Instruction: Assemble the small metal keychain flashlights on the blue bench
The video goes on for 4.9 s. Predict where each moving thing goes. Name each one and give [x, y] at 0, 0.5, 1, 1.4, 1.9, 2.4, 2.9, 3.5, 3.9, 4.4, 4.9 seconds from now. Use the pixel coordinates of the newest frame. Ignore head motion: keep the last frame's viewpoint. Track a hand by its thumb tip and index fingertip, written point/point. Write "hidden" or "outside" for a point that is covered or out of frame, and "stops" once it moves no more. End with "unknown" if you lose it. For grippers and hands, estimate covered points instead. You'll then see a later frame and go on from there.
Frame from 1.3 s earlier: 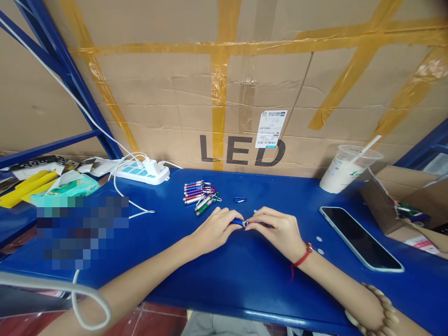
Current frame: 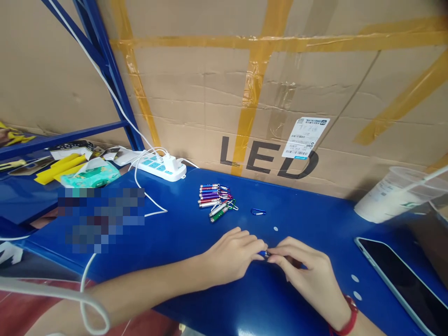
blue metal keychain flashlight: [262, 253] [259, 251] [263, 247] [256, 234] stops
left hand: [261, 253]/[261, 253] [259, 252]/[261, 251] [264, 249]/[268, 243] [257, 235]/[262, 234] [255, 237]/[260, 237] stops
right hand: [271, 253]/[267, 259] [264, 249]/[267, 264] [266, 244]/[271, 261] [274, 236]/[279, 263] [307, 222]/[325, 266] [301, 226]/[322, 265] [300, 231]/[319, 264] [287, 246]/[272, 233] [282, 251]/[269, 232] [281, 255]/[271, 242] [279, 262]/[268, 244]

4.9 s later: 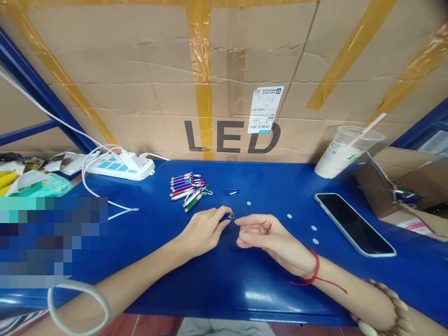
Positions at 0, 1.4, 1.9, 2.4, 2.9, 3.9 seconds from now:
right hand: [242, 236]/[233, 222] [239, 238]/[231, 223] [238, 232]/[229, 217] [238, 233]/[229, 218] [238, 235]/[231, 220] [237, 233]/[239, 239]

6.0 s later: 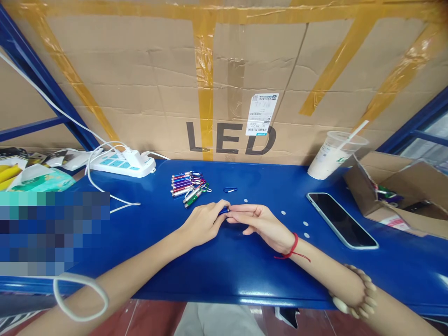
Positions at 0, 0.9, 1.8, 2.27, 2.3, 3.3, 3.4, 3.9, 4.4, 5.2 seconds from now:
right hand: [233, 215]/[227, 207] [232, 222]/[228, 214] [247, 199]/[245, 202] [257, 204]/[274, 220] [257, 205]/[274, 221] [260, 208]/[278, 222] [259, 208]/[278, 222] [256, 208]/[278, 223] [250, 205]/[242, 198] [240, 215]/[235, 198]

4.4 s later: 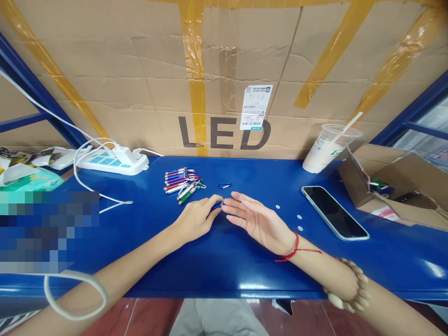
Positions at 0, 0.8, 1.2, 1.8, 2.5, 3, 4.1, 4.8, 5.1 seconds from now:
blue metal keychain flashlight: [217, 205] [217, 206] [218, 206] [218, 205] [219, 207] [221, 210] [219, 203] [197, 193] [202, 198]
left hand: [220, 207]/[224, 204] [220, 208]/[224, 204] [221, 207]/[225, 204] [221, 208]/[225, 205] [221, 211]/[224, 205] [222, 213]/[224, 207] [218, 207]/[222, 203] [202, 195]/[204, 192] [204, 200]/[207, 199]
right hand: [241, 200]/[233, 194] [232, 211]/[227, 194] [232, 216]/[227, 199] [231, 215]/[227, 199] [225, 209]/[227, 196] [225, 207]/[226, 197] [222, 207]/[223, 206] [194, 189]/[204, 193] [200, 196]/[208, 199]

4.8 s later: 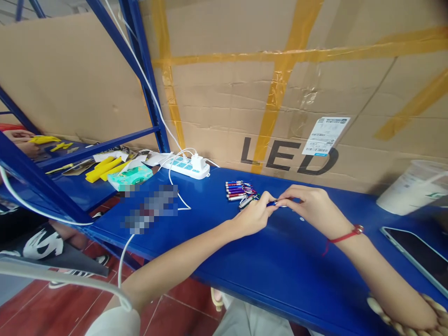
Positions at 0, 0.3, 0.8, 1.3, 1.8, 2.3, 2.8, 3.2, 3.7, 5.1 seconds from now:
blue metal keychain flashlight: [271, 203] [270, 210] [270, 214] [262, 207] [254, 199] [260, 200] [256, 206] [256, 210] [254, 208] [254, 212]
left hand: [274, 207]/[275, 205] [272, 212]/[274, 212] [273, 217]/[273, 216] [264, 209]/[267, 214] [257, 199]/[262, 200] [264, 203]/[267, 203] [254, 208]/[261, 206] [256, 214]/[262, 214] [254, 210]/[261, 209] [254, 213]/[260, 213]
right hand: [276, 199]/[279, 205] [272, 208]/[276, 213] [270, 215]/[276, 219] [263, 205]/[268, 206] [257, 195]/[256, 194] [263, 199]/[264, 198] [260, 206]/[261, 206] [261, 211]/[262, 214] [263, 207]/[257, 209] [258, 213]/[261, 216]

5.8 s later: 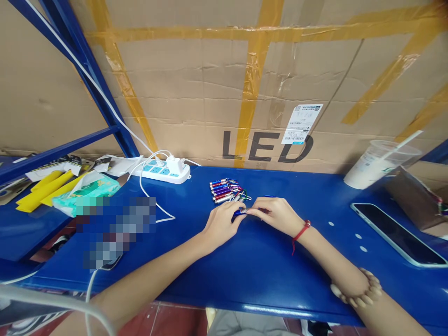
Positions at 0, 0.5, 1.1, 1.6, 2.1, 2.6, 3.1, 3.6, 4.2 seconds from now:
left hand: [244, 214]/[247, 209] [243, 210]/[251, 206] [238, 206]/[244, 200] [239, 211]/[247, 208] [241, 212]/[248, 209] [242, 212]/[247, 206] [239, 210]/[244, 204] [238, 207]/[244, 202] [240, 209]/[247, 204]
right hand: [247, 210]/[253, 216] [246, 210]/[252, 216] [251, 205]/[249, 203] [250, 207]/[251, 208] [249, 207]/[251, 208] [246, 208]/[249, 209] [243, 206]/[246, 207] [261, 183]/[270, 201] [265, 188]/[279, 214]

